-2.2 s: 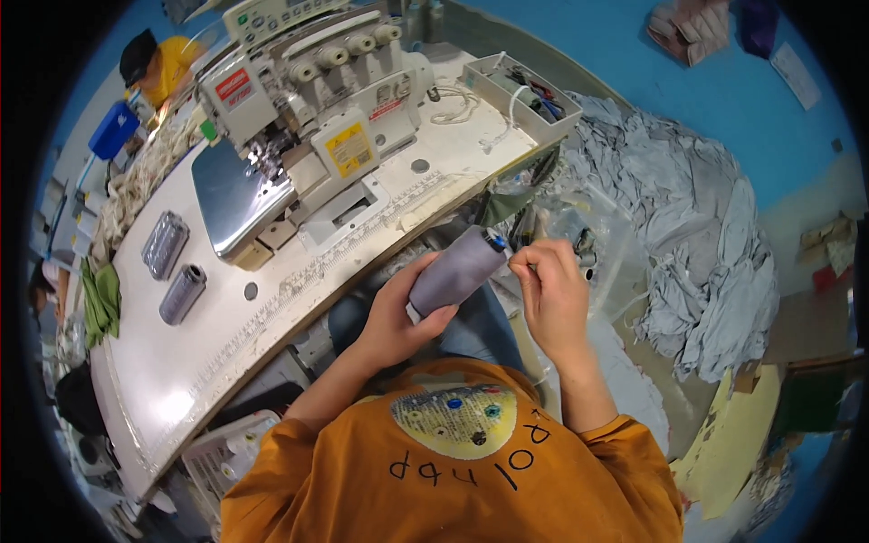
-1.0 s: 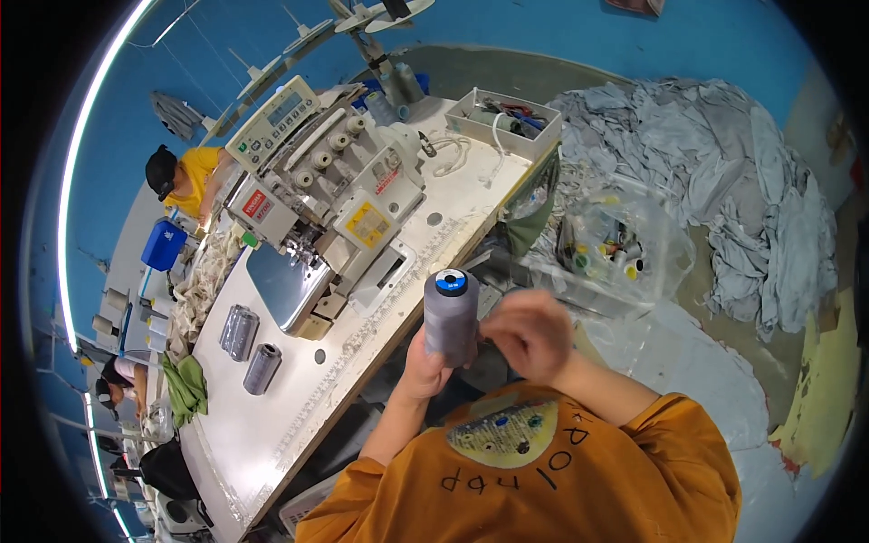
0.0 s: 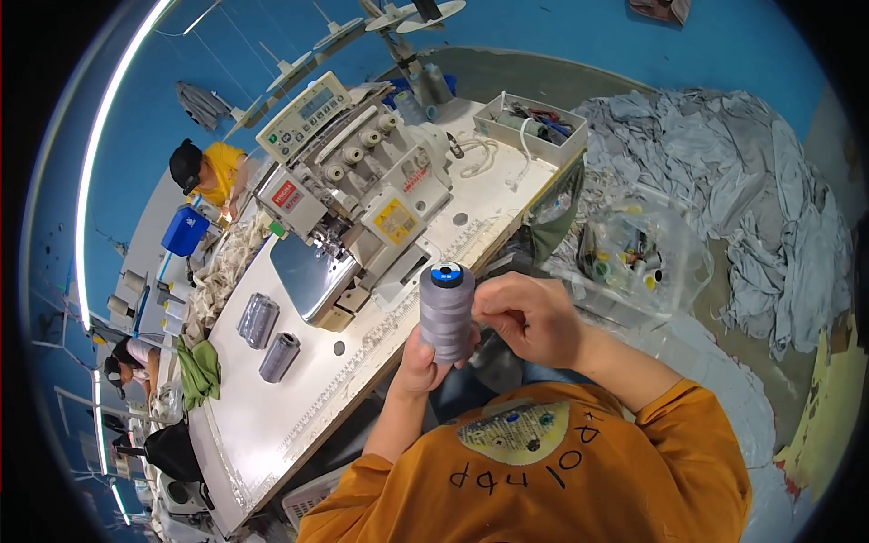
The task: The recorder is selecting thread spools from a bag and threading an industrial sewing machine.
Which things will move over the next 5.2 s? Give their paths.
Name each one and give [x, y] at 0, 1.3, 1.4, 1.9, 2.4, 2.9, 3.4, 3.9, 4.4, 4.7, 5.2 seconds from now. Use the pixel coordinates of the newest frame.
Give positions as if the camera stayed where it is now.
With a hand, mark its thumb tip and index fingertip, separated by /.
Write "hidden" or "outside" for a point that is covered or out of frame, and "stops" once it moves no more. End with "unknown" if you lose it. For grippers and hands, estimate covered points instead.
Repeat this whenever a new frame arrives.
grey-purple thread spool: [445, 311] [453, 311] [451, 310] [441, 292] [503, 312] [521, 333] [506, 327] [467, 307] [466, 288] [469, 288] [476, 293]
left hand: [421, 350]/[465, 306] [430, 350]/[472, 307] [429, 348]/[470, 306] [418, 327]/[461, 285] [492, 345]/[486, 289] [502, 367]/[510, 306] [492, 360]/[473, 285] [427, 305]/[487, 295] [430, 291]/[477, 297] [428, 290]/[473, 310] [430, 302]/[469, 275]
right hand: [479, 319]/[480, 307] [491, 294]/[512, 295] [494, 298]/[513, 300] [478, 362]/[470, 296] [514, 269]/[516, 266] [598, 57]/[606, 47] [612, 275]/[614, 240] [518, 340]/[511, 310] [527, 404]/[537, 395] [664, 374]/[662, 369] [494, 331]/[497, 327]

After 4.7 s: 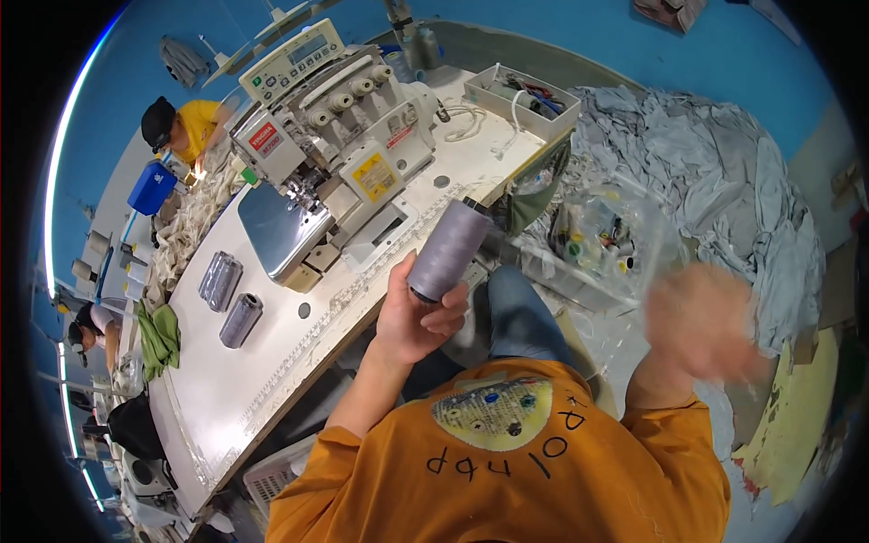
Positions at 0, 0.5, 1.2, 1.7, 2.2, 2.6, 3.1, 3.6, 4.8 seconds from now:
grey-purple thread spool: [449, 251] [457, 257] [432, 256] [493, 270] outside outside outside outside outside
left hand: [406, 252]/[453, 274] [410, 263]/[449, 239] [392, 259]/[459, 246] [465, 320]/[428, 245] [166, 227]/[148, 196] [157, 113]/[156, 94] outside outside outside
right hand: [670, 343]/[666, 339] [476, 297]/[479, 293] [470, 344]/[455, 291] [486, 287]/[483, 248] outside outside outside outside outside

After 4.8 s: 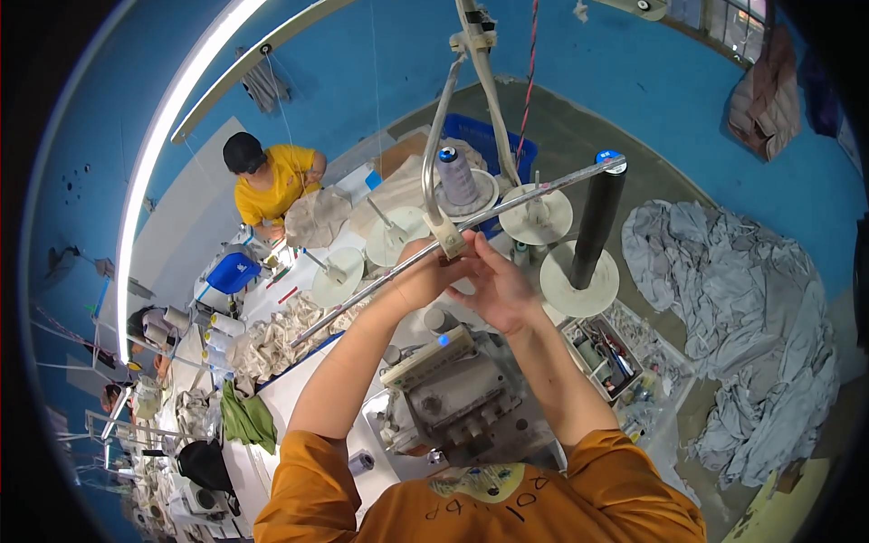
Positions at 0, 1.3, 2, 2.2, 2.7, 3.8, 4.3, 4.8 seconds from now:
left hand: [475, 269]/[471, 257] [422, 225]/[419, 221] [393, 115]/[406, 84] [404, 116]/[410, 114] [378, 111]/[380, 101] [377, 97]/[380, 90] [375, 90]/[377, 93] [374, 85]/[376, 85]
right hand: [484, 236]/[467, 237] [443, 231]/[437, 228] [406, 126]/[409, 124] [412, 126]/[410, 129] [443, 118]/[431, 120] [393, 88]/[389, 101] [396, 88]/[399, 91] [383, 96]/[388, 97]

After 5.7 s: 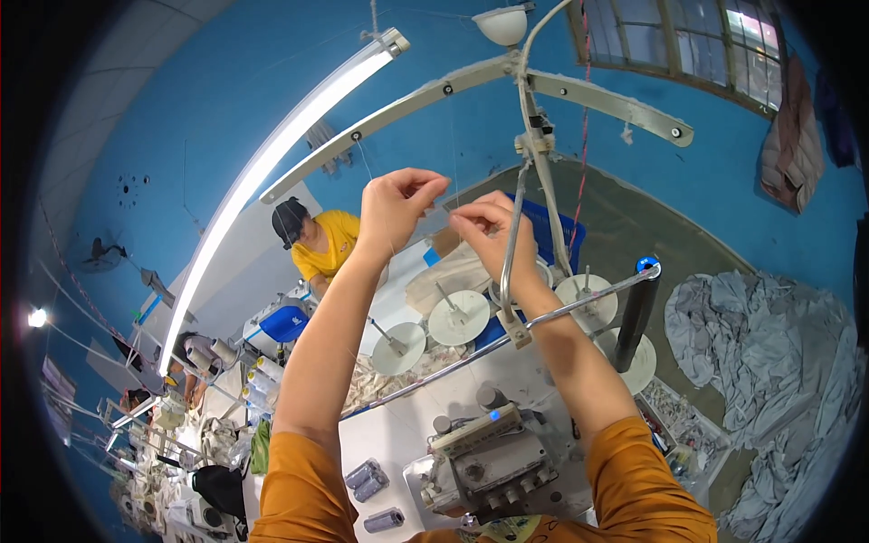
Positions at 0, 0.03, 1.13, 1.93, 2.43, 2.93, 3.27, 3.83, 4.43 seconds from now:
left hand: [445, 183]/[442, 185] [444, 187]/[440, 186] [441, 191]/[442, 193] [447, 198]/[442, 199] [444, 200]/[439, 199] [438, 193]/[437, 195] [442, 199]/[440, 202] [440, 207]/[443, 205] [438, 211]/[436, 204]
right hand: [456, 217]/[460, 212] [457, 216]/[461, 212] [455, 198]/[463, 199] [462, 192]/[469, 191] [458, 194]/[462, 192] [451, 198]/[458, 197] [453, 201]/[460, 198] [451, 204]/[463, 207] [530, 219]/[524, 231]

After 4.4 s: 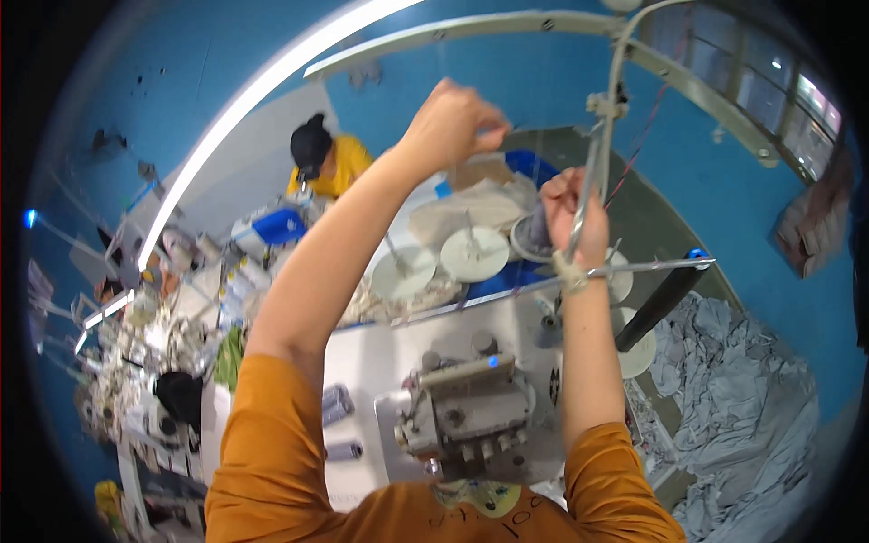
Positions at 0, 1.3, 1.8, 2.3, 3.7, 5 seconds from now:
grey-purple thread spool: [344, 451] [370, 459] [450, 511] [498, 537] [545, 518] [464, 521]
left hand: [497, 136]/[496, 129] [371, 470]/[369, 441] [446, 534]/[460, 492] outside/[512, 527] [543, 497]/[556, 502] [461, 528]/[461, 501]
right hand: [589, 174]/[579, 183] [517, 480]/[519, 470] [497, 520]/[496, 509] [511, 542]/outside [613, 503]/[627, 502] [616, 507]/[613, 508]

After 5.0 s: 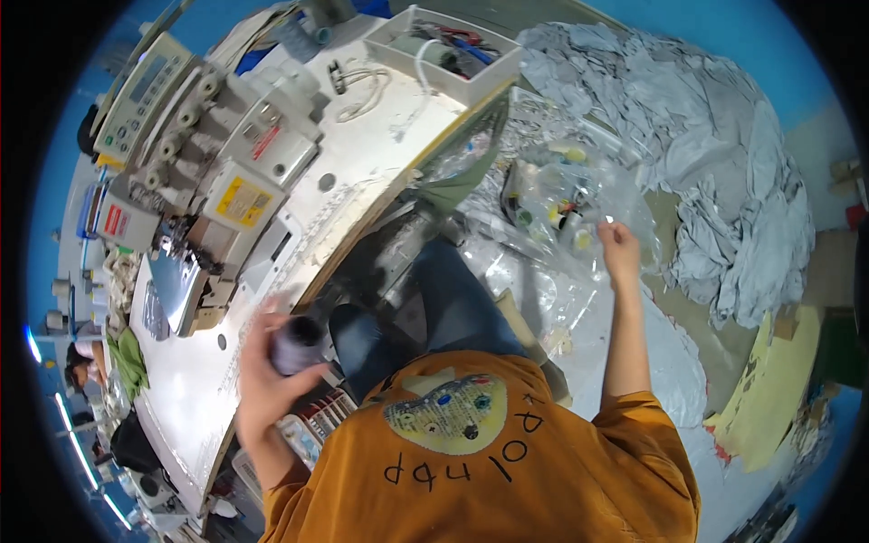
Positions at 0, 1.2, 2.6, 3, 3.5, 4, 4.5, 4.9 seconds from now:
grey-purple thread spool: [296, 345] hidden [166, 331] stops
plastic-wrapped pair of thread spools: [153, 315] hidden [159, 299] [152, 320] [124, 432] [370, 324] [343, 315] [342, 316]
left hand: [323, 367]/[287, 314] [148, 304]/[147, 292] [165, 327]/[155, 309] [164, 338]/[145, 333] [148, 440]/[146, 419] [388, 370]/[377, 315] [361, 339]/[368, 299] [359, 334]/[368, 297]
right hand: [601, 224]/[598, 231] [573, 237]/[595, 219] [557, 196]/[561, 188] [523, 213]/[525, 204] [445, 258]/[443, 247] [381, 357]/[384, 287] [380, 346]/[393, 266] [406, 299]/[402, 317]

